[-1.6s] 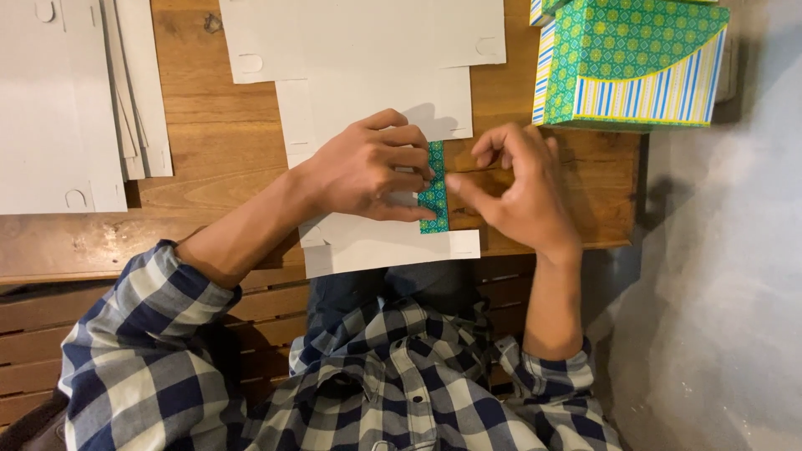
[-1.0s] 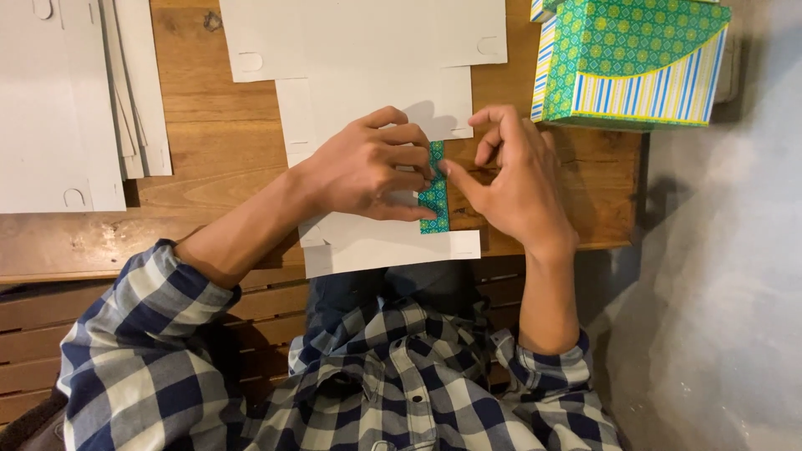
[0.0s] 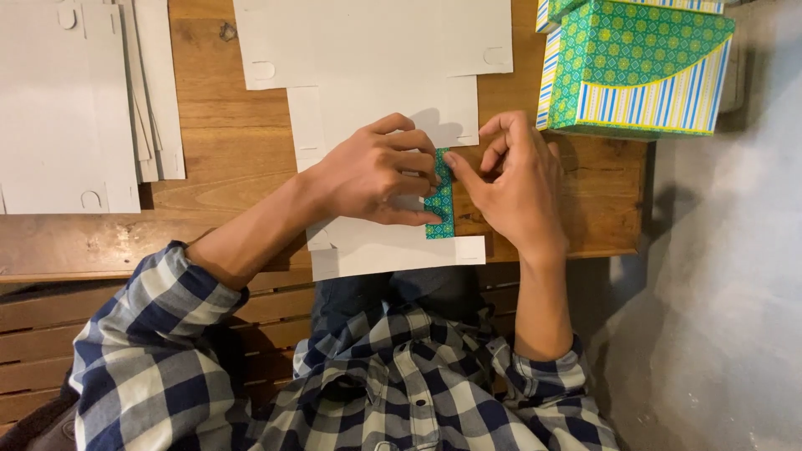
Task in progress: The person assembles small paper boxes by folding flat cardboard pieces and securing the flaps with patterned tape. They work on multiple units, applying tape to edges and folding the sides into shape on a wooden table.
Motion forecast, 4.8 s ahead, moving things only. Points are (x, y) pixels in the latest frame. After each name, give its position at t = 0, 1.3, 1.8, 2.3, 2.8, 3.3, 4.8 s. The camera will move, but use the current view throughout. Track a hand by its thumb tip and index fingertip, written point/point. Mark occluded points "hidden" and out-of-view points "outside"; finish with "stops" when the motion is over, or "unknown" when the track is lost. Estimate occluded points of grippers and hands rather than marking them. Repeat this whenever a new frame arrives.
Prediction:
flat cardboard box blank, green patterned with white back: (382, 104) (382, 104) (382, 104) (384, 107) (373, 126) (363, 134) (362, 124)
left hand: (442, 217)/(421, 196) (443, 217)/(419, 195) (438, 216)/(421, 196) (430, 207)/(427, 198) (336, 269)/(277, 210) (331, 268)/(291, 220) (370, 284)/(336, 219)
right hand: (447, 160)/(485, 136) (450, 225)/(473, 134) (446, 155)/(499, 92) (450, 233)/(476, 128) (443, 238)/(448, 165) (378, 263)/(327, 203) (384, 264)/(357, 188)

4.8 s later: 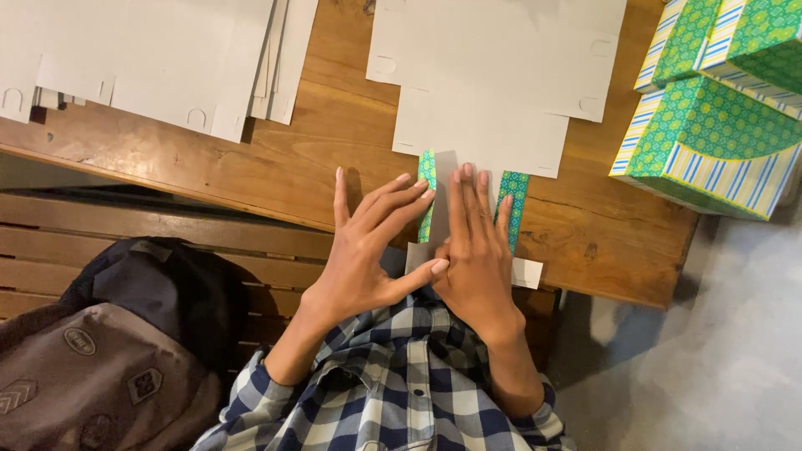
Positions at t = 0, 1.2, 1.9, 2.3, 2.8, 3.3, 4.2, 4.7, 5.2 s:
left hand: (448, 263)/(435, 196) (416, 160)/(422, 137) (421, 169)/(436, 108) (418, 211)/(426, 124) (419, 225)/(429, 121) (420, 183)/(436, 93) (419, 233)/(444, 130) (421, 190)/(439, 127) (404, 231)/(434, 168)
right hand: (448, 252)/(453, 174) (421, 233)/(432, 185) (420, 229)/(435, 181) (421, 230)/(436, 182) (422, 232)/(436, 182) (421, 232)/(434, 182) (422, 232)/(435, 181) (422, 236)/(436, 186) (520, 251)/(468, 222)

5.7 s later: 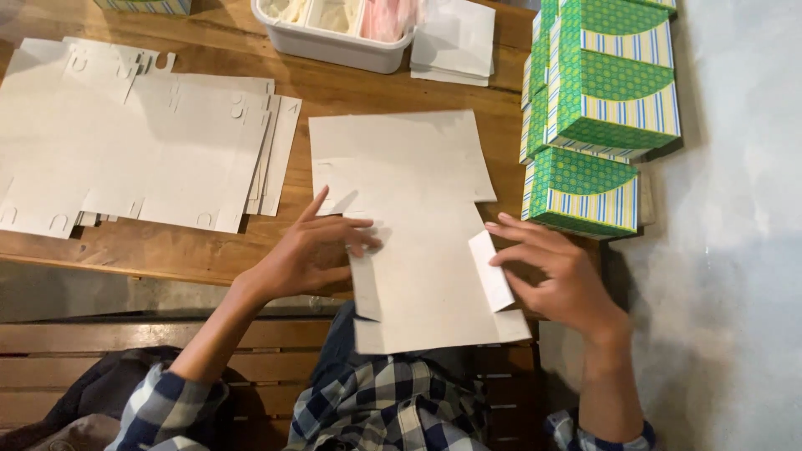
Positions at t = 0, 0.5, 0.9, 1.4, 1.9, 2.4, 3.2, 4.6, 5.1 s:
flat cardboard box blank, green patterned with white back: (409, 223) (422, 222) (395, 259) (387, 242) (385, 225) (385, 222) (385, 238) (385, 228) (385, 231)
left hand: (363, 276)/(363, 261) (342, 263)/(327, 241) (337, 191)/(313, 148) (428, 222)/(422, 190) (429, 214)/(427, 179) (429, 212)/(428, 178) (423, 220)/(427, 176) stops
right hand: (499, 273)/(490, 269) (532, 224)/(530, 205) (475, 186)/(477, 178) (443, 188)/(450, 187) (446, 175)/(445, 176) (453, 174)/(443, 172) (433, 189)/(440, 190) (433, 164)/(436, 152) (437, 174)/(446, 183)

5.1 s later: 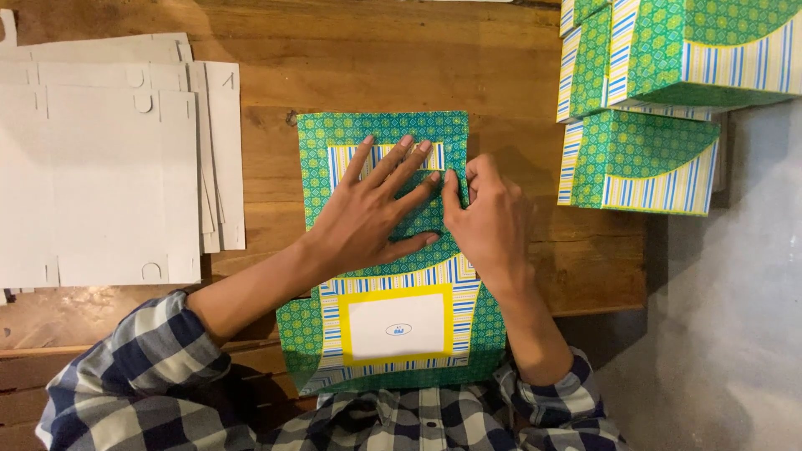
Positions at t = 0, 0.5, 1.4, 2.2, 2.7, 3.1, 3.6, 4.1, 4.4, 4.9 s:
left hand: (439, 239)/(440, 182) (439, 239)/(439, 182) (440, 235)/(456, 166) (437, 220)/(436, 160) (438, 222)/(433, 172) stops
right hand: (454, 174)/(467, 185) (450, 203)/(460, 203) (428, 227)/(439, 193) (444, 143)/(450, 131) (445, 147)/(449, 123) (441, 146)/(445, 107) (437, 172)/(445, 103) (432, 216)/(440, 108) (433, 218)/(441, 106) (437, 173)/(449, 98)

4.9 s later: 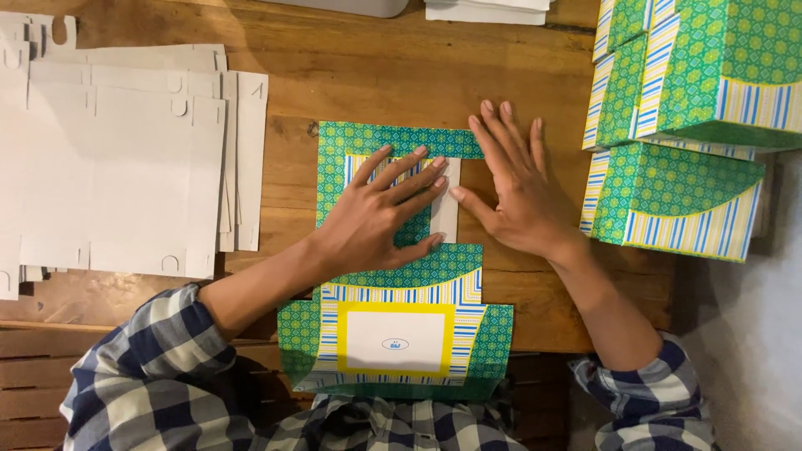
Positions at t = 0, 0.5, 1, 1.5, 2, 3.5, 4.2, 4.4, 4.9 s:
left hand: (443, 240)/(445, 189) (440, 241)/(446, 189) (441, 242)/(446, 188) (441, 241)/(444, 189) (441, 241)/(445, 189) (355, 181)/(339, 132) (363, 179)/(362, 162) (348, 185)/(338, 171) (329, 187)/(327, 198)
right hand: (449, 191)/(467, 117) (454, 163)/(473, 112) (442, 225)/(467, 119) (444, 224)/(468, 119) (455, 176)/(472, 119) (436, 229)/(378, 195) (371, 204)/(367, 156) (378, 200)/(362, 170) (367, 214)/(352, 199)

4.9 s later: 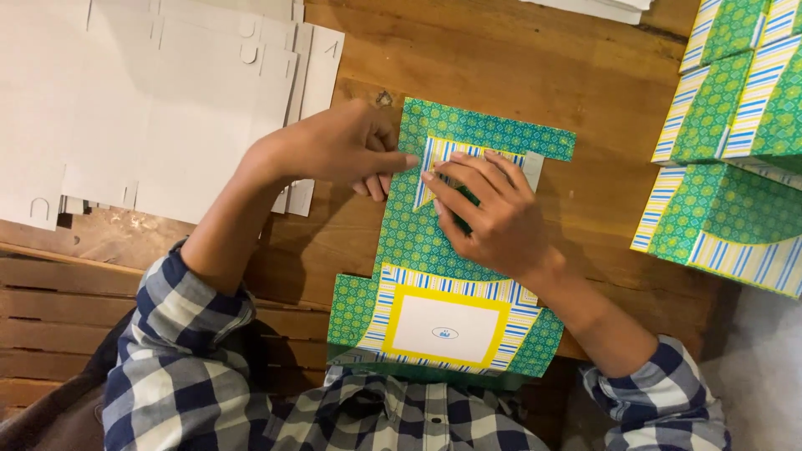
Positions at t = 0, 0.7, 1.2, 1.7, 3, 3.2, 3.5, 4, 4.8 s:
left hand: (406, 166)/(397, 177) (419, 153)/(406, 161) (422, 154)/(405, 169) (418, 174)/(426, 155) (430, 200)/(443, 135) (431, 200)/(450, 136) (437, 205)/(451, 130) (432, 134)/(425, 119) (437, 174)/(429, 116)
right hand: (435, 199)/(423, 181) (436, 201)/(426, 188) (438, 199)/(425, 183) (439, 200)/(434, 188) (432, 204)/(435, 194) (436, 206)/(436, 189) stops

